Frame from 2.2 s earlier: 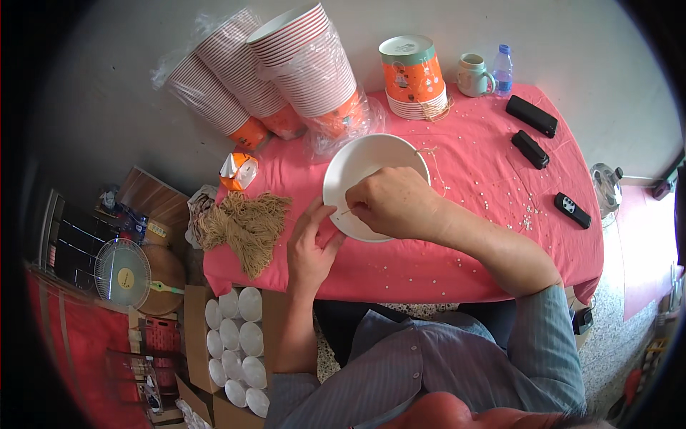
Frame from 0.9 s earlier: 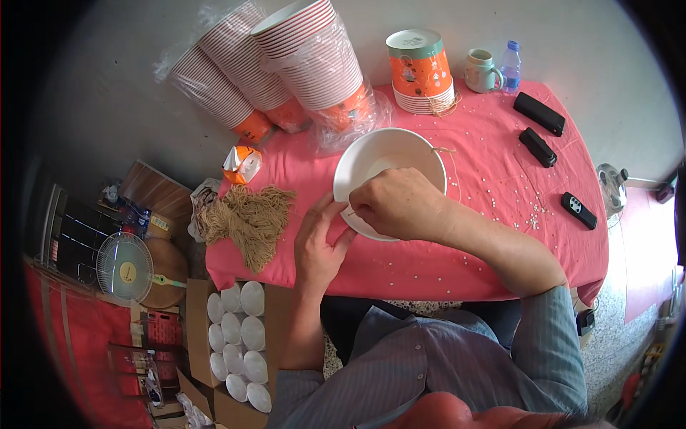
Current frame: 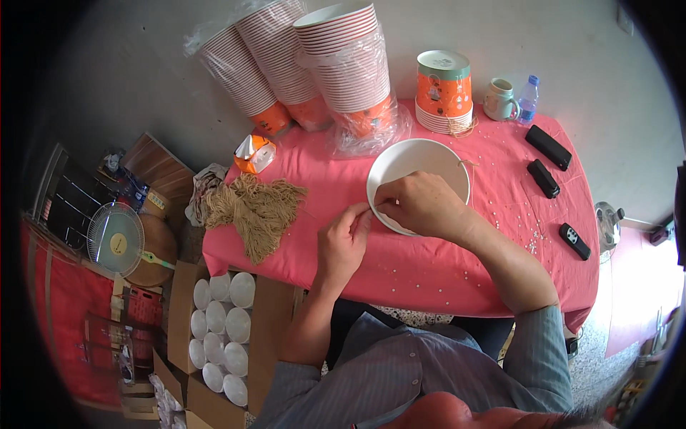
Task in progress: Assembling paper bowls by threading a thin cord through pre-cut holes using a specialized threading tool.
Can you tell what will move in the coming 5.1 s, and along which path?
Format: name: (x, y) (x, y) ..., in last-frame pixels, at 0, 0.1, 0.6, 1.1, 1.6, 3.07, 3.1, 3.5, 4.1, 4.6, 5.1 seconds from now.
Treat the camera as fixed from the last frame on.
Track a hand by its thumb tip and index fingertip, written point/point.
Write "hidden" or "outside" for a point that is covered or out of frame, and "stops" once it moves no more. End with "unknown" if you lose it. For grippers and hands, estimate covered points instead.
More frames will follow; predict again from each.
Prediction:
orange paper bowl: (418, 184) (417, 184) (414, 195) (420, 197) (409, 204) (408, 204) (408, 204) (413, 198) stops
thin tan cord: (374, 208) (375, 207) (380, 191) (374, 186) (372, 192) (380, 183) (379, 184) (381, 198) (376, 197) stops
left hand: (368, 215)/(366, 205) (362, 213)/(360, 204) (373, 196)/(372, 187) (375, 200)/(375, 193) (367, 191)/(371, 195) (368, 195)/(371, 197) (368, 194)/(370, 197) (376, 200)/(381, 199) (376, 204)/(382, 200) (369, 201)/(376, 199) (368, 198)/(372, 201)
right hand: (386, 206)/(382, 206) (388, 205)/(384, 203) (384, 202)/(375, 191) (380, 191)/(379, 192) (386, 190)/(379, 183) (400, 177)/(402, 172) (402, 180)/(404, 175) (395, 204)/(393, 203) (387, 199)/(388, 198) (390, 199)/(384, 195) (390, 196)/(385, 190)

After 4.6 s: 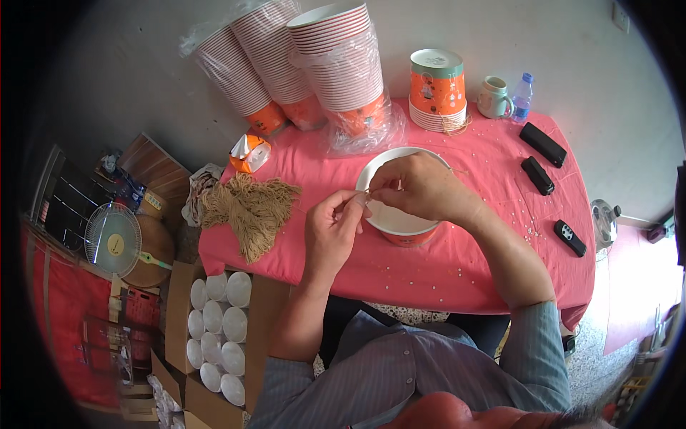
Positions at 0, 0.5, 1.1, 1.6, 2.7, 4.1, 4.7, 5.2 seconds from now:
thin tan cord: (368, 193) (366, 193) (366, 197) (370, 201) (369, 200) (382, 188) (380, 168) (371, 196)
left hand: (361, 198)/(369, 197) (360, 195)/(365, 198) (358, 202)/(360, 207) (361, 206)/(365, 207) (359, 200)/(365, 202) (374, 194)/(376, 178) (347, 190)/(349, 186) (359, 197)/(363, 192)
right hand: (382, 196)/(376, 192) (382, 193)/(378, 187) (383, 194)/(376, 189) (378, 196)/(374, 194) (382, 201)/(376, 194) (393, 185)/(374, 177) (416, 151)/(412, 146) (378, 199)/(370, 177)

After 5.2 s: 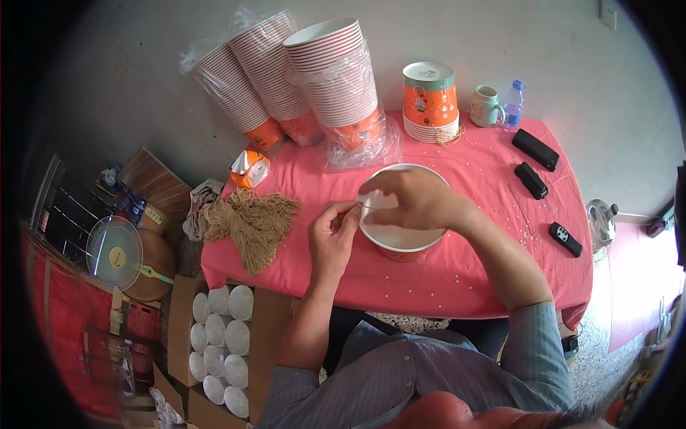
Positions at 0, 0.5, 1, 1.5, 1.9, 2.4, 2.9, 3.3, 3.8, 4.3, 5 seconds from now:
orange paper bowl: (405, 213) (408, 215) (410, 215) (411, 217) (411, 217) (410, 216) (399, 197) (399, 196) (404, 192) (407, 186) (404, 202)
thin tan cord: (368, 208) (364, 206) (362, 209) (363, 211) (363, 216) (372, 216) (380, 238) (406, 224) (397, 233) (392, 221) (406, 213)
left hand: (357, 209)/(361, 205) (358, 218)/(363, 207) (359, 216)/(360, 210) (362, 221)/(361, 218) (359, 222)/(361, 220) (362, 229)/(363, 221) (376, 237)/(377, 221) (375, 233)/(376, 228) (388, 228)/(393, 210) (395, 223)/(398, 208) (381, 201)/(385, 200)
right hand: (374, 211)/(367, 190) (375, 202)/(372, 199) (372, 203)/(371, 201) (373, 206)/(368, 205) (369, 209)/(366, 208) (376, 221)/(368, 216) (399, 264)/(385, 256) (459, 221)/(452, 214) (420, 257)/(410, 245) (409, 249)/(393, 228) (442, 238)/(438, 213)

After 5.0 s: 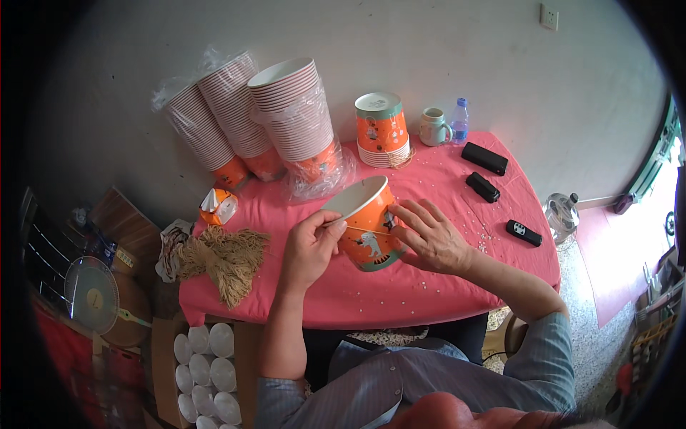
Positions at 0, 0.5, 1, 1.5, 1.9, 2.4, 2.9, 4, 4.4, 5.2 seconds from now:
orange paper bowl: (364, 223) (380, 117) (380, 98) (382, 109) (382, 120) (383, 123) (385, 123) (385, 126) (381, 121) (381, 121)
thin tan cord: (368, 232) (377, 159) hidden hidden hidden hidden hidden hidden hidden hidden
left hand: (343, 223)/(347, 222) (321, 199)/(320, 193) (326, 212)/(324, 201) (326, 216)/(324, 205) (326, 220)/(324, 208) (327, 220)/(325, 208) (328, 219)/(327, 208) (333, 216)/(330, 206) stops
right hand: (404, 251)/(396, 228) (413, 86)/(409, 100) (400, 66)/(402, 94) (394, 80)/(400, 103) (392, 88)/(399, 109) (393, 93)/(399, 113) (394, 83)/(404, 96) (371, 119)/(362, 105) (405, 155)/(406, 146) (391, 155)/(392, 154)

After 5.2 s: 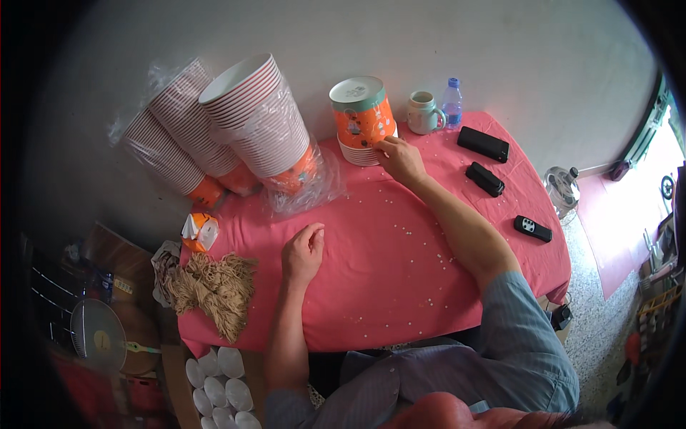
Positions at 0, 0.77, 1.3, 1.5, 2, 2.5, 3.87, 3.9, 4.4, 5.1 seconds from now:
orange paper bowl: (236, 79) (236, 79) (236, 79) (236, 79) (236, 79) (228, 83) (342, 239) (350, 242) stops
thin tan cord: hidden hidden hidden hidden hidden hidden hidden hidden (253, 268) (303, 289)
left hand: (322, 232)/(320, 225) (365, 173)/(365, 167) (379, 150)/(376, 144) (380, 148)/(378, 144) (279, 159)/(275, 152) (226, 115)/(220, 97) (233, 267)/(232, 262) (244, 276)/(244, 270) (263, 281)/(260, 281) (300, 288)/(309, 286)
right hand: (378, 151)/(379, 149) (386, 153)/(390, 151) (385, 157)/(388, 152) (387, 156)/(390, 150) (308, 104)/(305, 98) (246, 81)/(252, 83) (371, 245)/(371, 243) (374, 252)/(375, 249) (370, 257)/(373, 246) (349, 273)/(336, 265)

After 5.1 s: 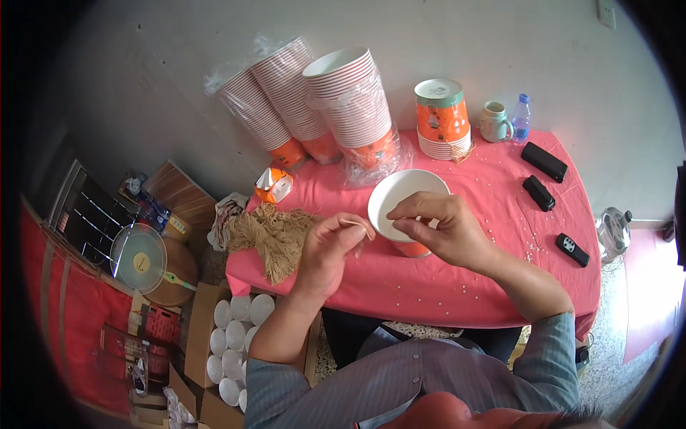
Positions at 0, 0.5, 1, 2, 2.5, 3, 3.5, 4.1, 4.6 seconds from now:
orange paper bowl: (408, 209) (408, 209) (408, 209) (408, 209) (408, 209) (405, 209) (388, 220) stops
thin tan cord: (360, 232) (373, 237) (371, 250) (377, 275) (372, 264) (393, 228) (394, 212) (393, 217) (398, 218)
left hand: (358, 230)/(366, 231) (379, 237)/(387, 232) (376, 254)/(384, 245) (377, 280)/(373, 276) (365, 270)/(364, 267) (371, 228)/(373, 219) (368, 223)/(371, 216) (380, 227)/(375, 207) (390, 228)/(388, 208)
right hand: (402, 227)/(393, 217) (391, 250)/(382, 226) (397, 258)/(382, 245) (401, 278)/(386, 270) (395, 268)/(390, 265) (407, 230)/(403, 230) (401, 220)/(400, 215) stops

